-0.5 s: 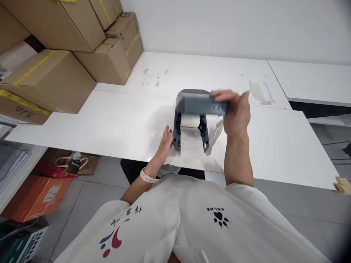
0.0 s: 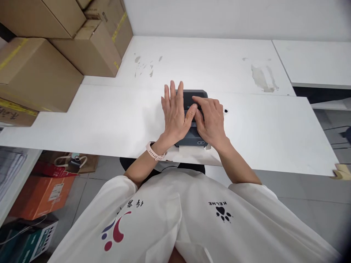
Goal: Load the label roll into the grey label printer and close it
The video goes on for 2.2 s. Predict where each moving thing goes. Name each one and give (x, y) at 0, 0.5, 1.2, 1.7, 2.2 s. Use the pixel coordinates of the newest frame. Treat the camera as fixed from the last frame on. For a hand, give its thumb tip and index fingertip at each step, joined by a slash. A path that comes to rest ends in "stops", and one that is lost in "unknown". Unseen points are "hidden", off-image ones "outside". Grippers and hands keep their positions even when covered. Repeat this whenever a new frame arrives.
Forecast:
left hand: (196, 107)/(183, 80) (194, 111)/(187, 92) (192, 155)/(189, 165) (169, 136)/(168, 126) (169, 133)/(171, 119)
right hand: (195, 109)/(190, 99) (194, 114)/(191, 104) (191, 125)/(204, 102) (192, 126)/(206, 102) (213, 125)/(216, 104)

